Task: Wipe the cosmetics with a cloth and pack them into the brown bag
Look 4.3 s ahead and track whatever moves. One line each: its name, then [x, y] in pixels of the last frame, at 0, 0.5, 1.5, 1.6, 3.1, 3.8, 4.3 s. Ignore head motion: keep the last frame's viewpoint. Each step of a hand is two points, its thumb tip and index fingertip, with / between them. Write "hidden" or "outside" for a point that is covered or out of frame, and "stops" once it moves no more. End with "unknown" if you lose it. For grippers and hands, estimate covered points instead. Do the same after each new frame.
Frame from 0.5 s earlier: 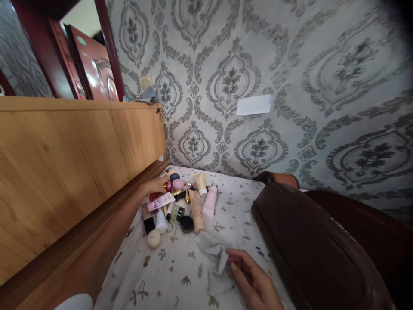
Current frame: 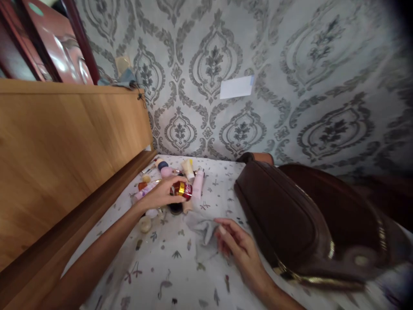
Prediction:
red jar with gold lid: [183, 190] [231, 220] [215, 240] [213, 234] [221, 223] [216, 229] [216, 231]
light grey cloth: [204, 234] [205, 238] [199, 230] [195, 226] [203, 220] [203, 223] [204, 219]
left hand: [184, 198]/[187, 183] [213, 222]/[215, 210] [206, 219]/[212, 221] [206, 218]/[209, 218] [207, 220]/[214, 220] [207, 222]/[212, 212] [209, 226]/[214, 212]
right hand: [218, 226]/[213, 223] [238, 213]/[227, 217] [227, 237]/[216, 230] [229, 236]/[218, 224] [232, 226]/[221, 222] [220, 235]/[212, 220] [217, 240]/[212, 223]

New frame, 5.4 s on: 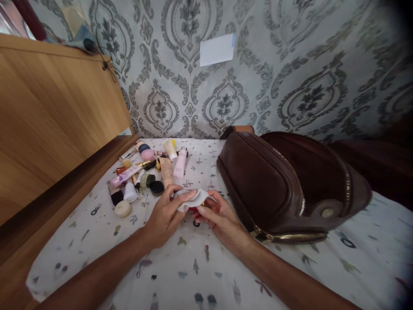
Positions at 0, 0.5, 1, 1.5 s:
red jar with gold lid: [201, 206] [199, 194] [206, 197] [195, 212]
light grey cloth: [192, 199] [197, 207] [194, 208] [185, 193]
left hand: [184, 205]/[196, 192] [184, 211]/[201, 201] [185, 214]/[201, 213] [176, 202]/[190, 190]
right hand: [198, 207]/[202, 199] [207, 197]/[206, 195] [213, 187]/[203, 191] [201, 202]/[195, 202]

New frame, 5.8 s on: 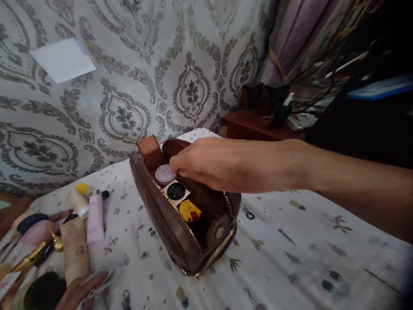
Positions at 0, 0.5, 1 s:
light grey cloth: hidden [94, 298] outside
right hand: [187, 174]/[189, 186] [183, 231]/[169, 232] outside

